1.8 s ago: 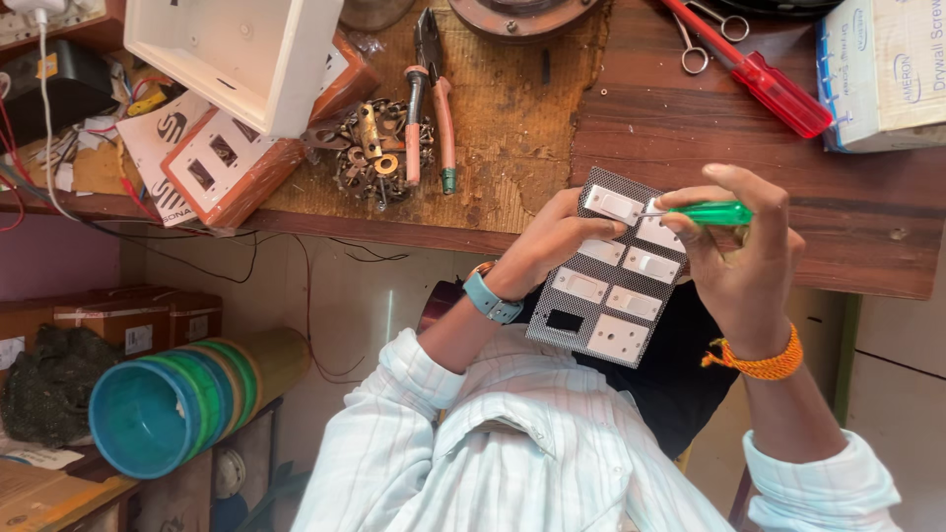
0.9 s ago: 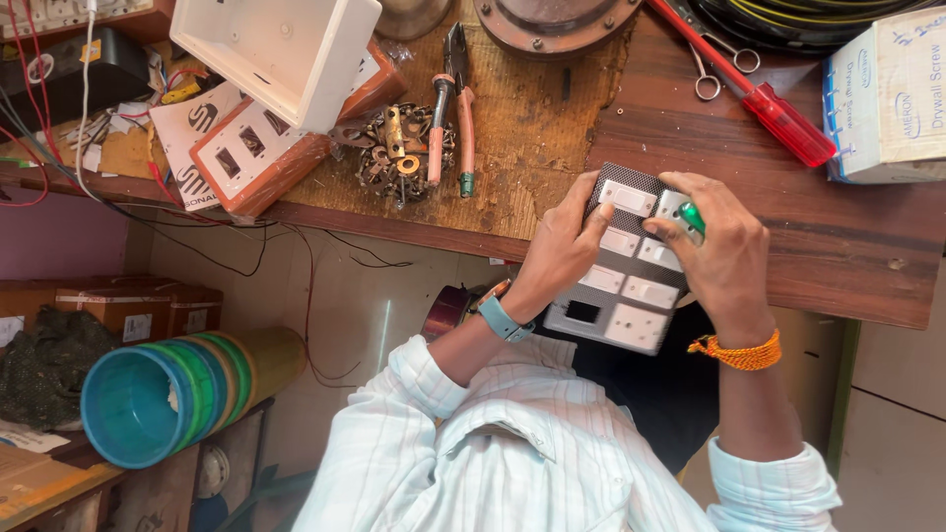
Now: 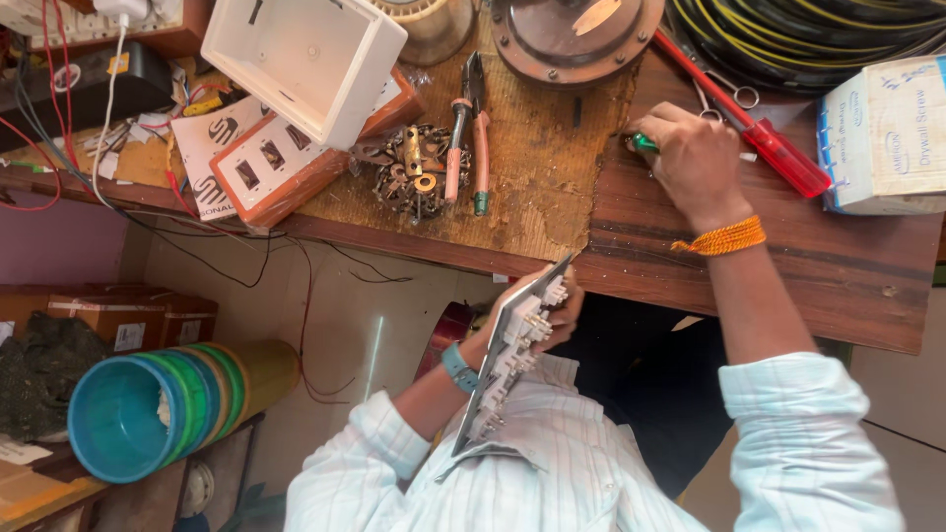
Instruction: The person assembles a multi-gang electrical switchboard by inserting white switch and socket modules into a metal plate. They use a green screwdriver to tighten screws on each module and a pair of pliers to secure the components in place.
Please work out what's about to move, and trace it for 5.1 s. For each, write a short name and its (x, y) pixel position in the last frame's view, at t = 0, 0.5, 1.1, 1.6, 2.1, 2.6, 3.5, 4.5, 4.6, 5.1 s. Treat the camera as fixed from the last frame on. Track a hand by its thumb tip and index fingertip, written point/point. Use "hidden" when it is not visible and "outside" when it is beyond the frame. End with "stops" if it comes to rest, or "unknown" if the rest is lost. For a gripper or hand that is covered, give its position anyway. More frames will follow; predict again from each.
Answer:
dark switchboard plate with white switches and sockets: (513, 352) (540, 292) (560, 290) (562, 291) (565, 295) (569, 293) (576, 298) (578, 297) (579, 296) (581, 307)
green screwdriver: (645, 143) (642, 157) (632, 246) (626, 247) (629, 248) (635, 252) (636, 256) (649, 258) (648, 258) (641, 262)
left hand: (545, 270)/(560, 298) (539, 248)/(591, 268) (577, 257)/(598, 265) (576, 265)/(598, 268) (575, 259)/(598, 269) (582, 264)/(606, 269) (589, 262)/(611, 271) (599, 274)/(614, 275) (600, 275)/(614, 277) (591, 266)/(612, 276)
right hand: (640, 131)/(633, 129) (632, 149)/(634, 149) (624, 235)/(611, 223) (619, 235)/(609, 223) (617, 235)/(609, 224) (627, 236)/(617, 224) stops

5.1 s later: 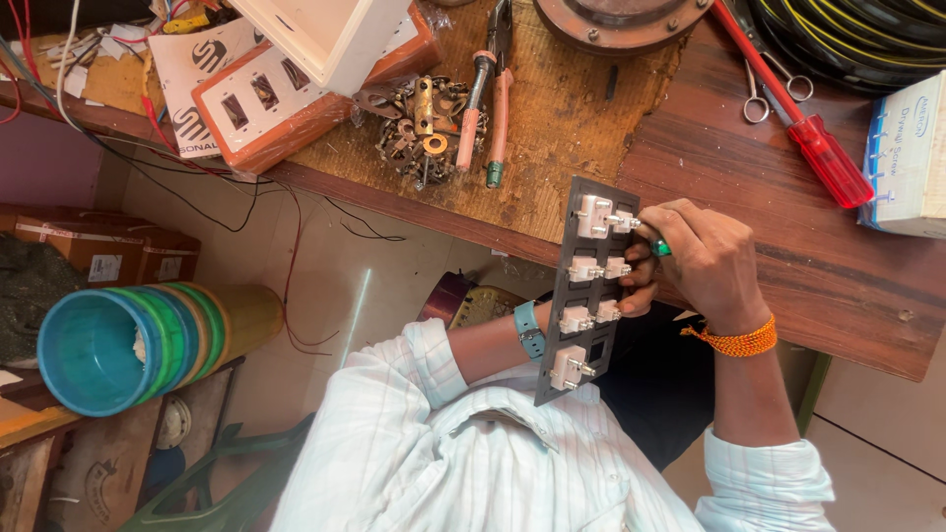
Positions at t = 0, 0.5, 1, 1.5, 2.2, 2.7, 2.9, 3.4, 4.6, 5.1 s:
green screwdriver: (662, 250) (665, 253) (659, 249) (674, 256) (689, 265) (669, 250) (691, 266) (687, 266) (682, 261) (680, 254)
right hand: (650, 222)/(648, 211) (659, 227)/(650, 214) (651, 226)/(649, 215) (691, 253)/(662, 228) (671, 235)/(656, 213) (651, 221)/(654, 215) (664, 230)/(659, 218) (667, 226)/(654, 217) (655, 234)/(660, 221) (669, 230)/(662, 226)

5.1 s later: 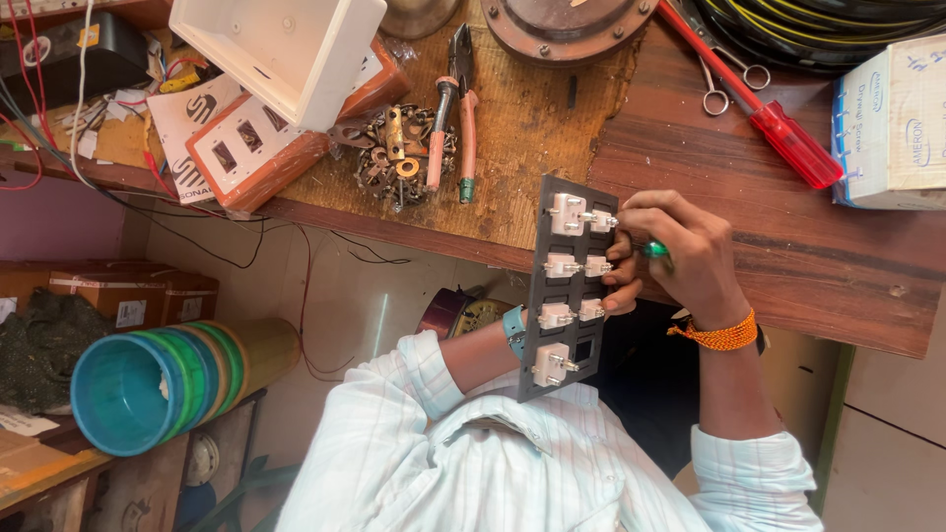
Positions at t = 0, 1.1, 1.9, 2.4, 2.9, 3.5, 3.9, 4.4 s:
green screwdriver: (655, 250) (666, 260) (666, 245) (665, 243) (678, 250) (670, 254) stops
left hand: (587, 252)/(608, 259) (597, 247)/(612, 259) (607, 249)/(620, 257) (608, 255)/(619, 259) (606, 255)/(623, 259) (609, 257)/(622, 263) (607, 254)/(621, 262) (612, 260)/(622, 263)

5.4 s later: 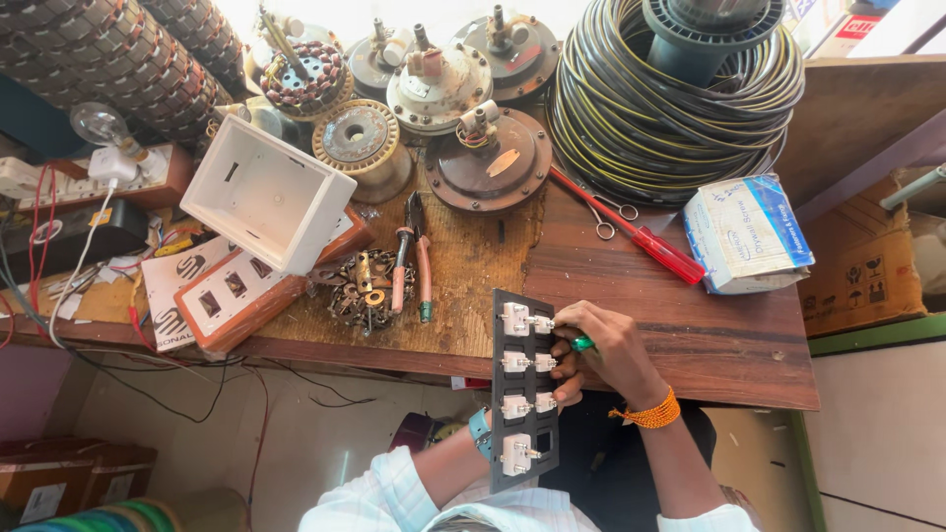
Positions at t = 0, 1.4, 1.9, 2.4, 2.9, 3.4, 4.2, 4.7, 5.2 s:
dark switchboard plate with white switches and sockets: (526, 389) (527, 384) (525, 392) (544, 379) (584, 374) (572, 385) (565, 380) (574, 381) (575, 389)
green screwdriver: (582, 344) (585, 340) (585, 343) (645, 311) (711, 345) (639, 328) (645, 328) (657, 313) (655, 302)
left hand: (532, 354)/(552, 358) (535, 353)/(555, 359) (531, 353)/(553, 358) (549, 309)/(563, 329) (554, 287)/(554, 295) (532, 289)/(543, 315) (554, 318)/(562, 319) (542, 320)/(552, 323) (540, 345)/(543, 328)
right hand: (564, 334)/(557, 320) (567, 327)/(562, 317) (568, 330)/(563, 314) (609, 300)/(618, 284) (742, 330)/(700, 317) (619, 312)/(621, 315) (627, 306)/(629, 321) (653, 306)/(631, 317) (660, 315)/(628, 316)

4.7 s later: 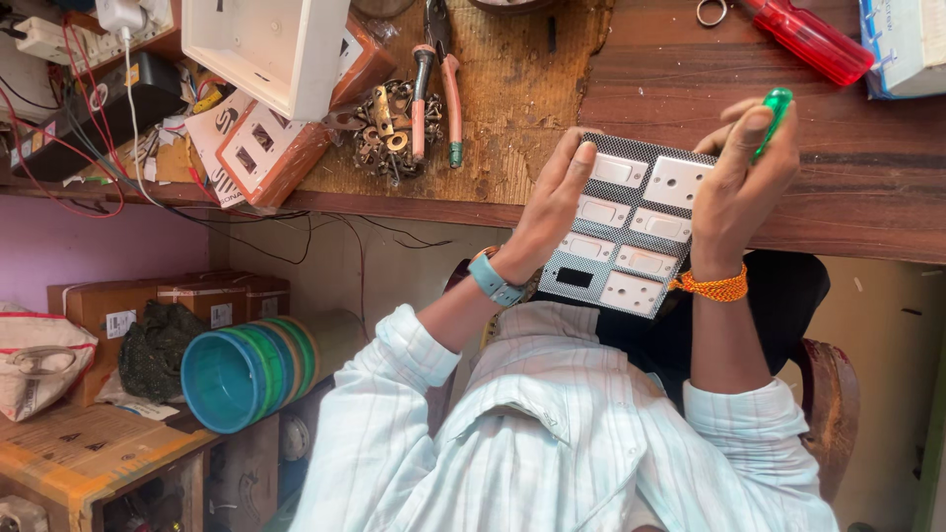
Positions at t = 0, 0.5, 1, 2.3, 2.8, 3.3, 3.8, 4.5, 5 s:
dark switchboard plate with white switches and sockets: (627, 225) (626, 235) (609, 231) (599, 265) (598, 263) (604, 258) (606, 257) (604, 245) (605, 240)
green screwdriver: (769, 126) (769, 107) (860, 189) (591, 193) (597, 178) (581, 169) (587, 152) (591, 155) (579, 156)
left hand: (590, 146)/(608, 147) (581, 183)/(592, 157) (609, 181)/(607, 142) (616, 210)/(606, 177) (617, 212)/(613, 181) (619, 206)/(613, 180) (616, 204)/(609, 176) (613, 194)/(610, 179) (610, 177)/(599, 167)
right hand: (762, 116)/(726, 132) (770, 129)/(722, 131) (879, 206)/(878, 185) (590, 203)/(576, 166) (587, 192)/(583, 158) (579, 185)/(560, 144) (580, 181)/(567, 115) (595, 171)/(570, 131) (572, 168)/(565, 142)

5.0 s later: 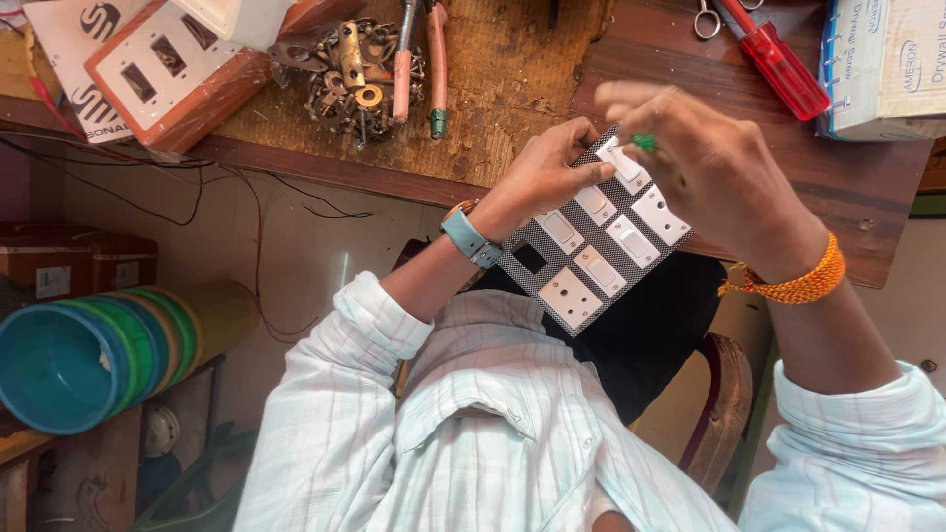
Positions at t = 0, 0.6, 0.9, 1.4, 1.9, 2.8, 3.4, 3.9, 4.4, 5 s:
dark switchboard plate with white switches and sockets: (594, 233) (597, 227) (597, 228) (597, 231) (602, 223) (604, 224) (605, 208) (642, 133) (743, 195) (780, 252)
green screwdriver: (640, 142) (662, 131) (667, 136) (641, 141) (642, 118) (724, 180) (790, 182) (701, 256) (726, 328) (659, 361)
left hand: (611, 170)/(598, 158) (610, 166)/(594, 139) (609, 166)/(595, 141) (608, 175)/(597, 156) (606, 163)/(596, 145) (620, 169)/(610, 124) (599, 153)/(589, 130) (575, 160)/(556, 140) (655, 282)/(641, 273) (456, 41)/outside
right hand: (622, 154)/(635, 123) (648, 144)/(654, 65) (653, 149)/(654, 89) (639, 163)/(616, 107) (618, 138)/(625, 88) (686, 177)/(736, 148) (763, 176)/(825, 158) (674, 244)/(677, 224) (757, 349)/(693, 289) (740, 363)/(746, 337)

